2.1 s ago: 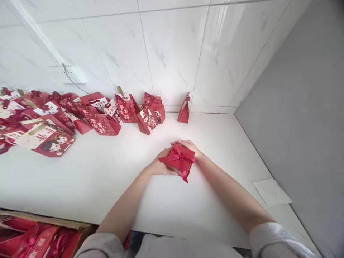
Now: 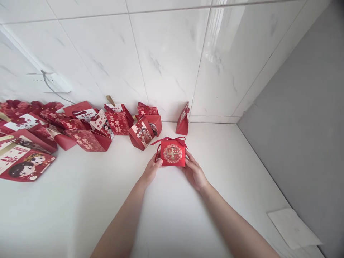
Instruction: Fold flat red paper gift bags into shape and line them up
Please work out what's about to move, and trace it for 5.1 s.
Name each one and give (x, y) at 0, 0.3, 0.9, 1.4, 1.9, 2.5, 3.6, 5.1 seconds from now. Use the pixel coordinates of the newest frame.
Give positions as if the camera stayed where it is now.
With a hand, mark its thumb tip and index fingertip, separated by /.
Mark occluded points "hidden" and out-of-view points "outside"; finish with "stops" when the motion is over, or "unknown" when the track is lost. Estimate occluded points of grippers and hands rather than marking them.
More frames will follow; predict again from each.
left hand: (163, 159)/(164, 149) (161, 158)/(169, 155) (171, 169)/(163, 146) (164, 163)/(165, 148) (159, 161)/(164, 148) (163, 160)/(165, 150) (158, 157)/(169, 158) (168, 169)/(168, 150)
right hand: (186, 158)/(183, 148) (186, 159)/(181, 151) (191, 156)/(180, 150) (183, 163)/(181, 148) (183, 163)/(182, 149) (184, 160)/(181, 150) (188, 156)/(179, 158) (184, 163)/(185, 148)

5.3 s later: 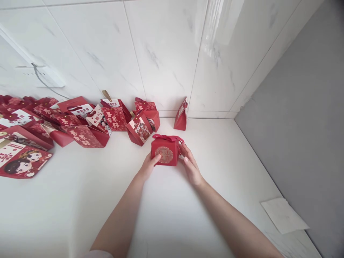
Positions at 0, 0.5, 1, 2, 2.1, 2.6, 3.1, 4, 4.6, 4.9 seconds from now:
red gift box with ribbon bow: (166, 150) (155, 142) (155, 143) (158, 144) (158, 143) (164, 146) (175, 145) (173, 153) (174, 159) (174, 160)
left hand: (160, 155)/(162, 147) (142, 144)/(161, 147) (143, 144)/(161, 147) (144, 145)/(161, 146) (144, 145)/(161, 146) (170, 160)/(161, 144) (163, 159)/(162, 146) (168, 161)/(162, 145) (160, 162)/(158, 168) (161, 175)/(162, 177)
right hand: (184, 157)/(182, 144) (184, 153)/(180, 153) (182, 156)/(178, 156) (180, 157)/(177, 157) (180, 157)/(177, 157) (183, 154)/(181, 146) (186, 153)/(186, 144) (188, 152)/(184, 146) (187, 152)/(184, 149) (186, 152)/(184, 150)

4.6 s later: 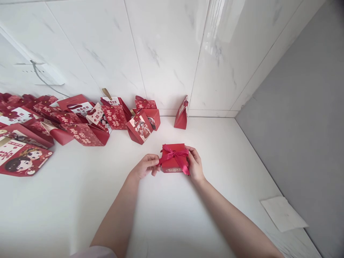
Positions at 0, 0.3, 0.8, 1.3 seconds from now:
left hand: (160, 161)/(158, 166) (161, 173)/(162, 176) (163, 174)/(162, 173) (152, 145)/(155, 159)

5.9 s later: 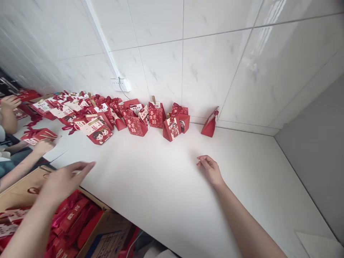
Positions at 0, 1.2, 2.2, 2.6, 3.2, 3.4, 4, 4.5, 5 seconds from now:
red gift bag with window and white couple panel: (210, 124) (210, 124) (196, 141) (198, 143) (216, 143) (202, 144) (180, 137) (193, 139) (196, 141)
red gift bag with cream bride-and-groom picture: (172, 128) (161, 124) stops
left hand: (106, 159)/(103, 162) (183, 136)/(182, 124) (187, 140)/(191, 137) (186, 143)/(189, 141) (185, 142)/(190, 144) (182, 141)/(189, 142) (175, 136)/(184, 140) (188, 145)/(186, 137) (188, 143)/(190, 141)
right hand: (201, 158)/(198, 160) (198, 153)/(195, 157) (210, 149)/(214, 143) (205, 151)/(208, 143) (225, 147)/(220, 144) (212, 148)/(210, 146) (220, 147)/(214, 146) (212, 148)/(208, 147) (203, 151)/(207, 142)

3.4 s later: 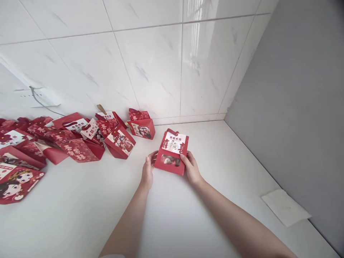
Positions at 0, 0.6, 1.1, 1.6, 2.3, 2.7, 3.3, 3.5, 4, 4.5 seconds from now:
red gift bag with window and white couple panel: (172, 152) (146, 152) (160, 149) (165, 150) (163, 153) stops
left hand: (149, 157)/(159, 153) (140, 152)/(152, 153) (158, 158)/(153, 148) (157, 156)/(159, 151) stops
right hand: (182, 153)/(180, 151) (189, 149)/(184, 149) (183, 153)/(178, 153) (175, 159)/(176, 147) (171, 165)/(172, 151) stops

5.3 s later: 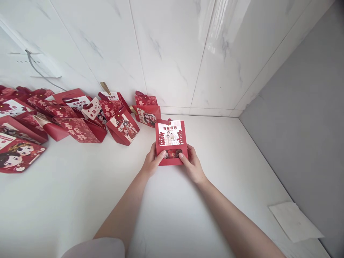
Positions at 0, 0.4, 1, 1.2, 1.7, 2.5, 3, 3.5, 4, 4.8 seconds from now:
left hand: (164, 151)/(163, 141) (164, 149)/(163, 142) (166, 158)/(169, 143) (165, 156)/(168, 141) (166, 156)/(167, 140) (160, 150)/(158, 135) (157, 144)/(161, 136) (158, 145)/(164, 142) stops
right hand: (180, 154)/(182, 143) (181, 153)/(183, 143) (178, 163)/(175, 149) (176, 164)/(182, 142) (176, 159)/(175, 145) (179, 155)/(181, 144) (180, 155)/(187, 140) (178, 156)/(181, 141) (178, 156)/(180, 144) (177, 156)/(180, 144)

